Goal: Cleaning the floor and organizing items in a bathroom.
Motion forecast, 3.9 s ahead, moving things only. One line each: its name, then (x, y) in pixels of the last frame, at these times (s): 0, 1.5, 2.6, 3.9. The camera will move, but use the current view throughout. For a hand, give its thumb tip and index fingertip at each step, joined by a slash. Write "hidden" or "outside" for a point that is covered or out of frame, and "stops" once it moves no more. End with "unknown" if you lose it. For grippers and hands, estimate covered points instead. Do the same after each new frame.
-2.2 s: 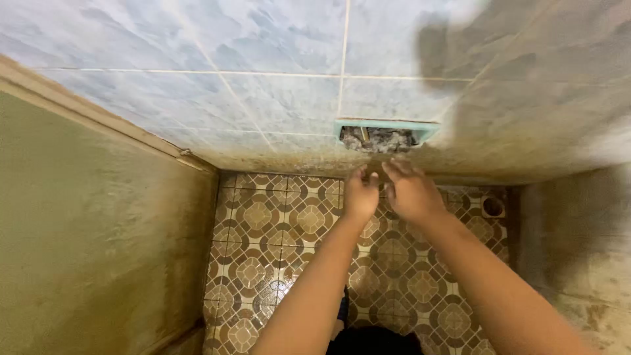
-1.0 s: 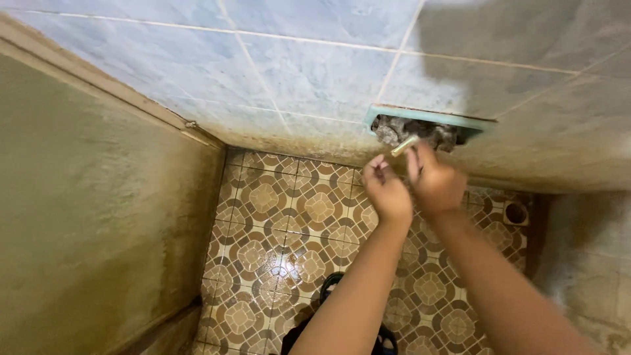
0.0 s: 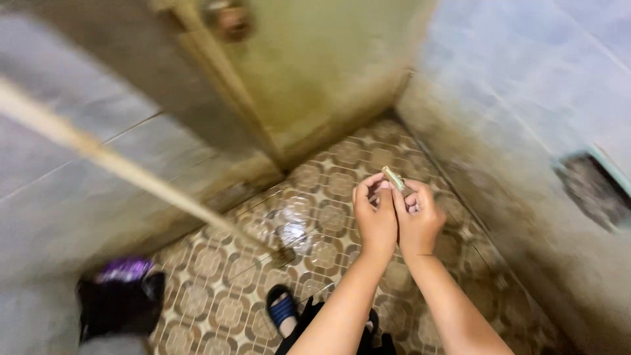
small pale tube: (393, 178) (21, 305) (99, 276) hidden
black plastic trash bag: (120, 307) (41, 305) (70, 275) (79, 288)
left hand: (385, 185)/(383, 177) (76, 289)/(77, 287) (104, 286)/(72, 292) (104, 306)/(99, 305)
right hand: (395, 190)/(405, 183) (40, 302)/(42, 293) (113, 268)/(109, 262) (108, 293)/(93, 288)

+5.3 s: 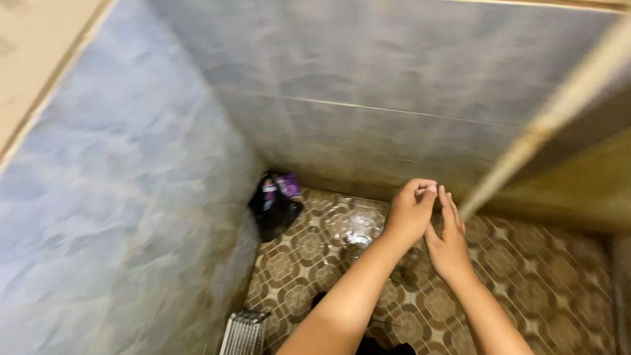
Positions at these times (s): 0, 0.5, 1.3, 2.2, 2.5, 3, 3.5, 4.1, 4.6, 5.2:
left hand: (433, 188)/(434, 185) (618, 271)/(618, 266) outside outside outside outside outside outside outside outside
right hand: (424, 220)/(442, 189) (622, 307)/outside outside outside outside outside outside outside outside outside

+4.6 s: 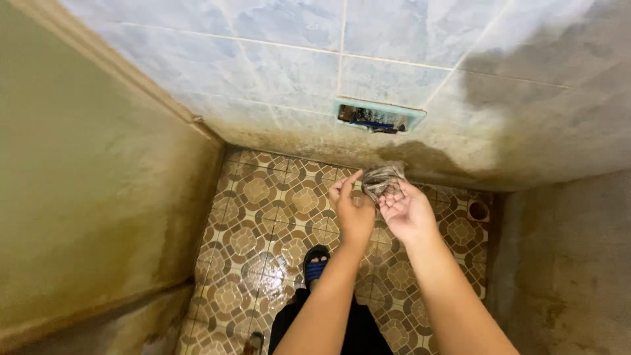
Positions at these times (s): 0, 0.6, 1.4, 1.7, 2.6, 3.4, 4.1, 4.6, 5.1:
crumpled grey plastic wrapper: (382, 180) (285, 215) outside outside outside outside outside stops
left hand: (366, 197)/(362, 173) (262, 230)/(264, 228) outside outside outside outside outside outside outside
right hand: (401, 180)/(397, 181) (289, 196)/(292, 197) outside outside outside outside outside outside outside

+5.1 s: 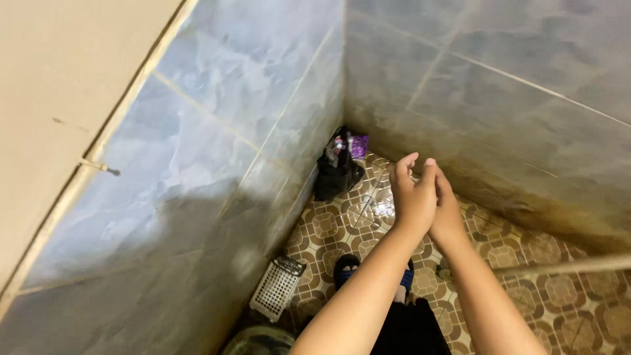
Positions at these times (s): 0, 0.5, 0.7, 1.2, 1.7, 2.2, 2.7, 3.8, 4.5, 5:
left hand: (431, 163)/(416, 155) (551, 214)/(533, 204) (619, 264)/(597, 248) outside outside outside outside outside outside outside
right hand: (413, 192)/(428, 166) (528, 251)/(565, 223) (585, 297)/(627, 269) outside outside outside outside outside outside outside

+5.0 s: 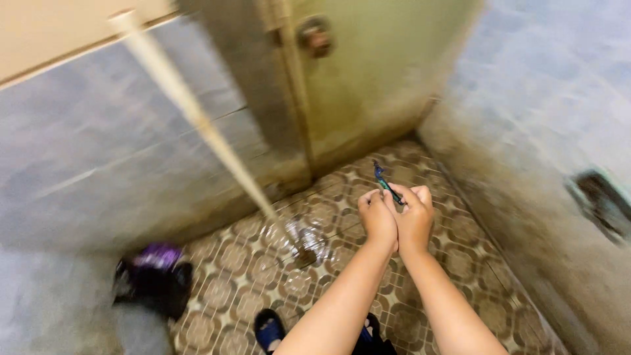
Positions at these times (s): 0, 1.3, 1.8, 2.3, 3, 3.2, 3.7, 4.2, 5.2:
blue and black razor: (387, 184) (92, 275) hidden hidden hidden hidden hidden hidden hidden
black plastic trash bag: (153, 287) (153, 287) (91, 286) (119, 288) (119, 288) (119, 288) (119, 288) (119, 288) hidden
left hand: (375, 193)/(378, 190) (116, 272)/(127, 267) (99, 290)/(107, 290) (98, 278)/(109, 272) (37, 245)/(73, 234) (14, 223)/(101, 203) (86, 212)/(151, 189) (293, 174)/(308, 161) (574, 206)/(541, 195)
right hand: (385, 195)/(391, 186) (130, 271)/(141, 268) (105, 283)/(111, 275) (111, 273)/(114, 275) (25, 236)/(41, 235) (32, 243)/(68, 209) (135, 227)/(164, 195) (301, 179)/(302, 160) (551, 226)/(542, 217)

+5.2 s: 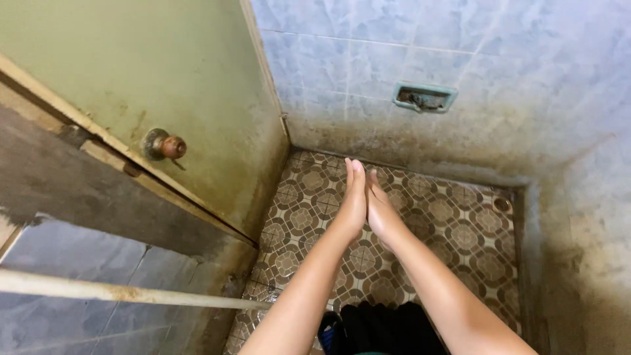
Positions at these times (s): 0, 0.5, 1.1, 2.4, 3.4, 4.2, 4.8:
left hand: (354, 163)/(347, 159) (395, 155)/(387, 149) (438, 149)/(425, 149) (437, 158)/(422, 157) (506, 189)/(484, 180) (555, 219)/(536, 213) (519, 213)/(516, 206)
right hand: (360, 176)/(359, 169) (394, 168)/(390, 162) (432, 162)/(423, 164) (429, 169)/(422, 168) (494, 193)/(488, 186) (540, 223)/(537, 215) (527, 227)/(531, 222)

